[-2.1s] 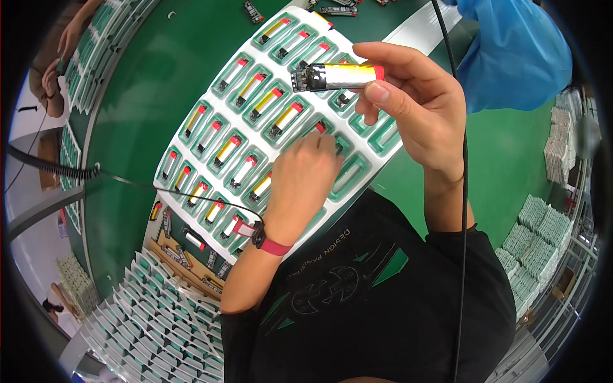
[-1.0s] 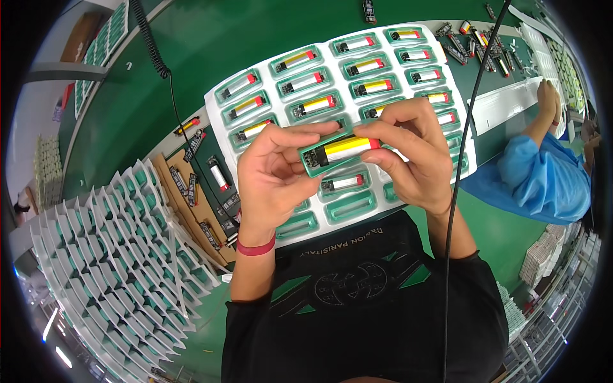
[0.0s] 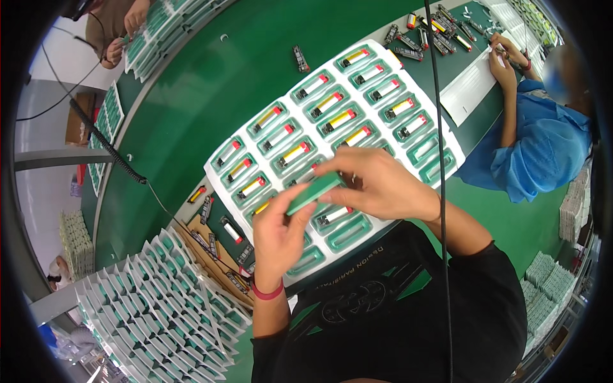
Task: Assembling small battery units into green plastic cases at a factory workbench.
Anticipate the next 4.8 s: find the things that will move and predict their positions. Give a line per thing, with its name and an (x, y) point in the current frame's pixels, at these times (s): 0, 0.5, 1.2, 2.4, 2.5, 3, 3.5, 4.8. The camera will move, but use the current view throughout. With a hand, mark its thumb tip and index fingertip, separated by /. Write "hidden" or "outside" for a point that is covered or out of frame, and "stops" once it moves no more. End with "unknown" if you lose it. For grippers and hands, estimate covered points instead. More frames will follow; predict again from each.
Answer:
green plastic case: (314, 192) (321, 191) (378, 186) (385, 180) stops
silver battery unit with red cap: (301, 59) (301, 59) (281, 73) (409, 150) (445, 134) (532, 127) (487, 121) (327, 174)
green plastic case: (424, 149) (424, 149) (424, 149) hidden hidden hidden (424, 145) (324, 174)
left hand: (310, 204)/(303, 184) (315, 195)/(318, 180) (278, 73)/(256, 64) (315, 138)/(314, 105) (366, 125)/(363, 86) (428, 145)/(429, 129) (413, 155)/(412, 128) (313, 197)/(301, 169)
right hand: (328, 199)/(322, 176) (335, 191)/(331, 175) (391, 185)/(391, 172) (391, 148)/(371, 126) (420, 142)/(408, 117) (494, 143)/(494, 108) (462, 141)/(463, 107) (327, 181)/(328, 147)

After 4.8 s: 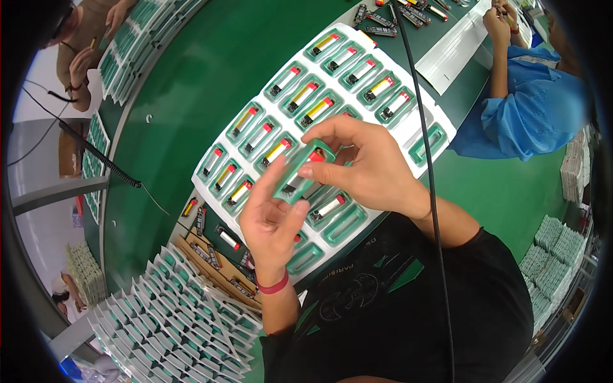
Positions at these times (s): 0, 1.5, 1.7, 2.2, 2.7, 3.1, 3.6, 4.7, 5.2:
silver battery unit with red cap: (303, 172) (416, 128) (415, 125) (414, 128) stops
green plastic case: (304, 171) (415, 130) (415, 126) (415, 130) (410, 129) stops
silver battery unit with red cap: (228, 237) (228, 237) (228, 237) (213, 236) (265, 205) (257, 205) (244, 206) (281, 202) (229, 225)
green plastic case: (305, 258) (305, 258) (305, 258) (305, 258) (305, 258) (305, 258) (305, 258) (309, 252) (224, 222)
left hand: (298, 196)/(282, 168) (200, 246)/(197, 241) (224, 244)/(213, 240) (211, 239)/(193, 224) (261, 208)/(234, 183) (243, 230)/(221, 207) (232, 223)/(218, 212) (319, 261)/(311, 246) (232, 253)/(197, 238)
right hand: (309, 177)/(306, 142) (432, 123)/(424, 113) (428, 118)/(422, 110) (425, 120)/(418, 107) (321, 224)/(298, 174) (279, 196)/(262, 183) (273, 203)/(247, 177) (302, 190)/(283, 186) (254, 212)/(225, 200)

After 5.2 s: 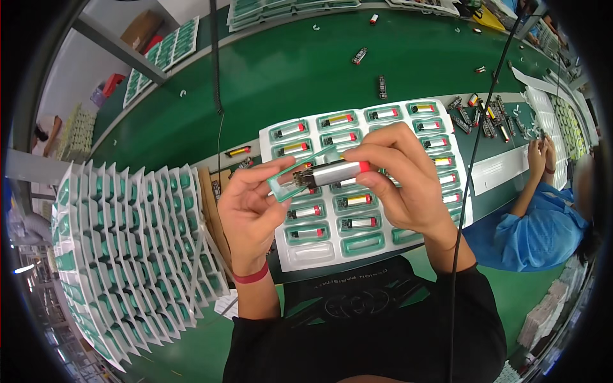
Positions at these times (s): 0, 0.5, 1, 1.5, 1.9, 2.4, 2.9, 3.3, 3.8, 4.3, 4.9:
silver battery unit with red cap: (331, 173) (320, 179) (336, 159) (341, 171) (341, 172) (341, 152) (355, 115) (349, 157) (333, 163) (322, 164) hidden
green plastic case: (299, 175) (311, 180) (262, 206) (277, 209) (284, 209) (280, 183) (350, 174) (327, 163) (328, 166) (320, 162) (336, 181)
left hand: (286, 204)/(273, 171) (296, 206)/(287, 172) (251, 207)/(255, 186) (317, 201)/(317, 171) (317, 199)/(316, 175) (295, 179)/(291, 149) (343, 193)/(340, 153) (322, 183)/(311, 148) (324, 186)/(314, 154) (315, 184)/(297, 157) (324, 189)/(326, 172)
right hand: (355, 178)/(351, 153) (343, 183)/(336, 160) (362, 157)/(348, 149) (368, 160)/(360, 154) (363, 163)/(360, 153) (366, 153)/(361, 145) (376, 125)/(357, 124) (367, 159)/(365, 140) (351, 165)/(349, 147) (337, 161)/(347, 152) (346, 191)/(348, 177)

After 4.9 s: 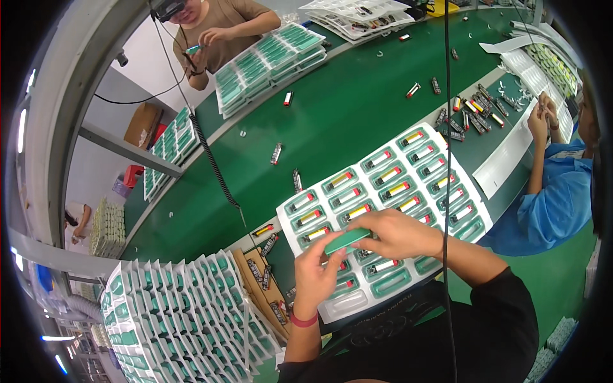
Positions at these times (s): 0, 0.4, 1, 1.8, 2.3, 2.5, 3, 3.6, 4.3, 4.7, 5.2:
green plastic case: (347, 239) (342, 248) (340, 268) (339, 306) (348, 303) stops
yellow and silver battery unit with red cap: (277, 153) (277, 153) (277, 153) (251, 170) (298, 193) (327, 222) (341, 230) (344, 237) (428, 207) (385, 230) (358, 248)
green plastic case: (390, 282) (390, 282) (390, 282) (390, 282) (390, 282) (390, 282) (390, 282) (390, 282) (400, 277) (348, 250) (348, 249)
left hand: (340, 248)/(338, 233) (335, 254)/(335, 241) (332, 279)/(332, 263) (252, 177)/(243, 169) (304, 201)/(298, 185) (331, 233)/(316, 209) (324, 247)/(309, 223) (317, 243)/(313, 229) (399, 285)/(406, 268) (336, 263)/(328, 242) (344, 267)/(319, 243)
right hand: (357, 246)/(357, 232) (352, 253)/(352, 239) (351, 274)/(346, 259) (358, 306)/(360, 301) (341, 247)/(339, 206) (344, 235)/(337, 207) (358, 241)/(354, 219) (367, 237)/(354, 225) (440, 223)/(428, 202) (404, 244)/(391, 225) (377, 249)/(366, 230)

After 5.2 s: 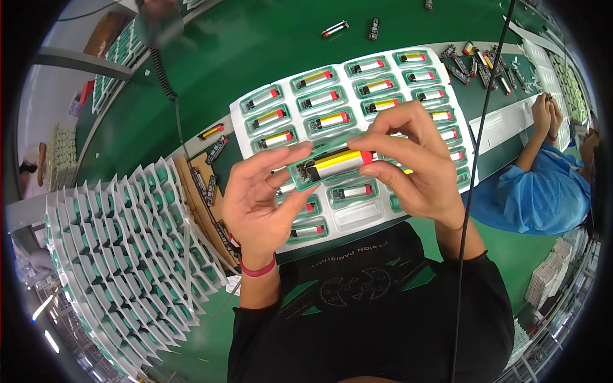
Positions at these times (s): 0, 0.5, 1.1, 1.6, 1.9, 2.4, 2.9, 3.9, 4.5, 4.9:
yellow and silver battery unit with red cap: (335, 164) (328, 158) (311, 147) (311, 141) (311, 137) (312, 143) (315, 136) (325, 135) (320, 150) (339, 127)
green plastic case: (323, 163) (319, 161) (316, 146) (320, 141) (322, 137) (323, 142) (310, 138) (289, 148) (307, 154) (275, 155)
left hand: (312, 187)/(282, 147) (311, 185)/(287, 155) (297, 172)/(264, 177) (301, 168)/(271, 165) (297, 165)/(274, 145) (300, 166)/(280, 138) (312, 159)/(301, 131) (298, 168)/(281, 133) (313, 177)/(297, 136) (280, 167)/(279, 149)
right hand: (363, 171)/(356, 141) (355, 161)/(346, 134) (339, 148)/(346, 138) (330, 141)/(341, 132) (331, 143)/(345, 130) (329, 145)/(344, 129) (319, 142)/(326, 124) (339, 139)/(344, 115) (332, 152)/(336, 126) (360, 116)/(356, 105)

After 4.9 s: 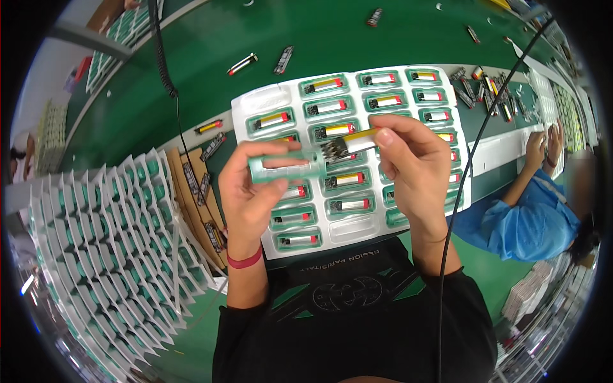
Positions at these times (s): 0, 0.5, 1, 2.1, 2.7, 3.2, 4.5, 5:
yellow and silver battery unit with red cap: (352, 144) (363, 160) (365, 160) (351, 156) (379, 131) (410, 150) (310, 156) (285, 144)
green plastic case: (286, 168) (311, 212) (306, 201) hidden (349, 164) (281, 147) (305, 159) (286, 145)
left hand: (285, 178)/(287, 159) (324, 185)/(329, 152) (334, 185)/(342, 163) (327, 167)/(330, 146) (350, 180)/(336, 137) (284, 166)/(272, 135) (313, 179)/(291, 141) (293, 159)/(262, 128)
right hand: (375, 136)/(371, 123) (384, 141)/(379, 132) (383, 147)/(383, 136) (372, 160)/(377, 155) (401, 125)/(386, 117) (424, 137)/(423, 134) (326, 160)/(345, 143) (303, 143)/(331, 124)

